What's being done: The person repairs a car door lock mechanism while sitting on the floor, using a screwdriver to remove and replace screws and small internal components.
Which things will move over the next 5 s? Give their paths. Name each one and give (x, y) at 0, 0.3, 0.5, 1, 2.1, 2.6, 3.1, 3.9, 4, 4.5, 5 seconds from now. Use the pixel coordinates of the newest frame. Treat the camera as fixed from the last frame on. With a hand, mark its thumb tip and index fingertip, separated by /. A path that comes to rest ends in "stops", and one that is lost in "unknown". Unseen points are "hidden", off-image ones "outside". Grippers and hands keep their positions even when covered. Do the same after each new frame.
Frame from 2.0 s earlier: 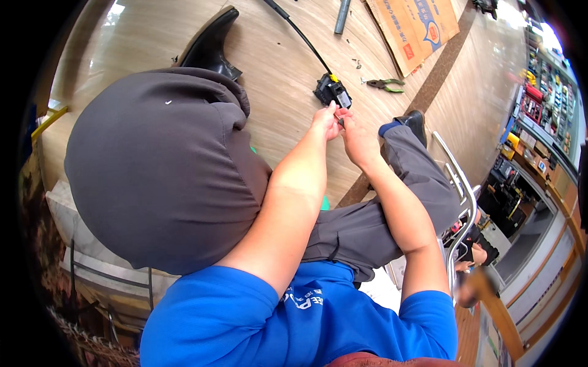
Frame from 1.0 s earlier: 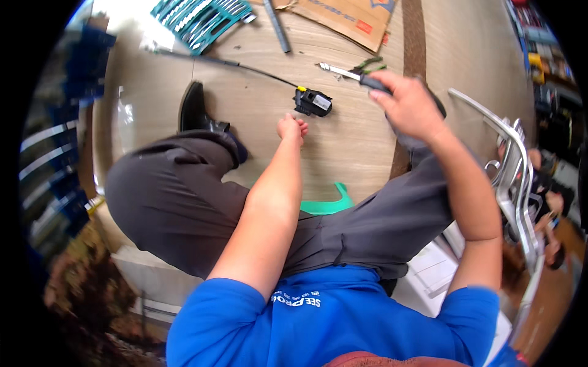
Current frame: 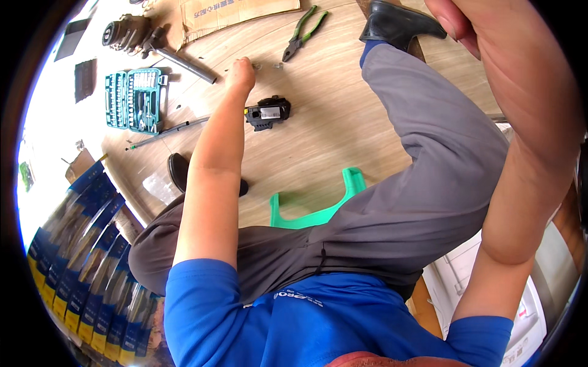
black-handled screwdriver: hidden hidden hidden hidden hidden hidden (205, 50) (313, 121) (311, 120) (303, 119) (305, 117)
left hand: (245, 65)/(246, 66) (229, 80)/(229, 78) (228, 126)/(224, 124) (259, 123)/(255, 125) (289, 113)/(284, 115) (291, 112)/(286, 116) (300, 116)/(292, 115) (308, 108)/(310, 103) stops
right hand: (478, 22)/(462, 7) outside outside (151, 60)/(177, 14) outside (214, 28)/(226, 7) (227, 53)/(225, 28) (326, 127)/(319, 117) (325, 126)/(316, 115) (316, 124)/(310, 116) (315, 122)/(311, 113)

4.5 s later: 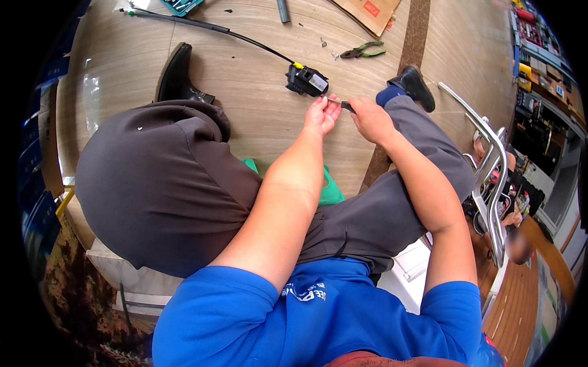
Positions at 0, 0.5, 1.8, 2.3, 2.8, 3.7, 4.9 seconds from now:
right hand: (353, 114)/(353, 106) (351, 113)/(352, 105) (351, 108)/(355, 102) (345, 103)/(348, 95) (341, 107)/(344, 96) (344, 109)/(349, 102) (342, 114)/(344, 103)

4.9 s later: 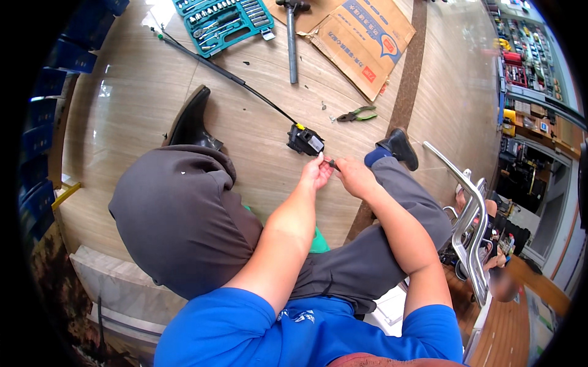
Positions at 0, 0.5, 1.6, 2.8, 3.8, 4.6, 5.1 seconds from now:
black-handled screwdriver: (333, 164) (335, 165) (334, 164) (332, 166) (334, 164) (335, 167) (351, 154)
left hand: (320, 154)/(324, 156) (322, 155)/(328, 157) (320, 154)/(320, 156) (313, 161)/(314, 157) (314, 158)/(317, 156) (318, 159)/(323, 160) (316, 172)/(319, 174)
right hand: (337, 175)/(340, 166) (341, 175)/(345, 167) (336, 172)/(343, 168) (336, 175)/(342, 170) (336, 169)/(342, 168) (337, 176)/(343, 170) (356, 161)/(358, 154)

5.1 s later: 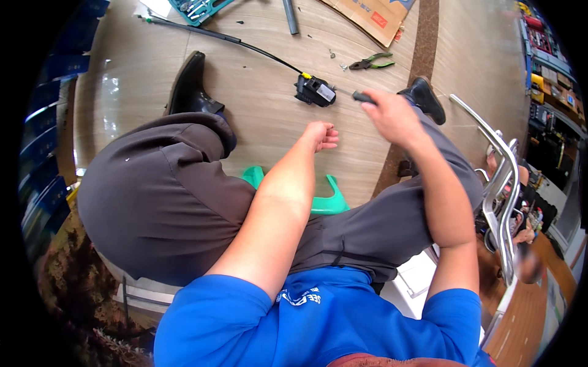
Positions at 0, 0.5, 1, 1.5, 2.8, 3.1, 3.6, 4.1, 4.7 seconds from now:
black-handled screwdriver: (358, 96) hidden hidden hidden hidden hidden hidden hidden (445, 52)
left hand: (330, 124)/(334, 126) (258, 63)/(257, 62) (297, 34)/(298, 32) (299, 36)/(297, 36) (273, 94)/(274, 92) (274, 94)/(275, 92) (272, 93)/(272, 91) (280, 92)/(279, 92) (286, 91)/(286, 90)
right hand: (365, 104)/(367, 96) (495, 77)/(484, 64) (507, 118)/(498, 106) (503, 120)/(495, 112) (496, 94)/(488, 89) (497, 96)/(489, 91) (498, 98)/(490, 91) (501, 98)/(494, 90) (455, 68)/(449, 54)

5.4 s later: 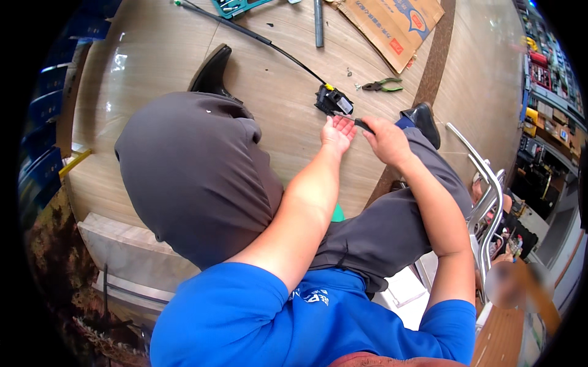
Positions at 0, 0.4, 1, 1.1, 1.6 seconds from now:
black-handled screwdriver: (358, 122) (343, 119) (343, 116) stops
left hand: (329, 114)/(341, 113) (321, 109)/(327, 104) (325, 107)/(323, 104) stops
right hand: (367, 132)/(366, 119) (351, 131)/(350, 120) (352, 128)/(350, 118) stops

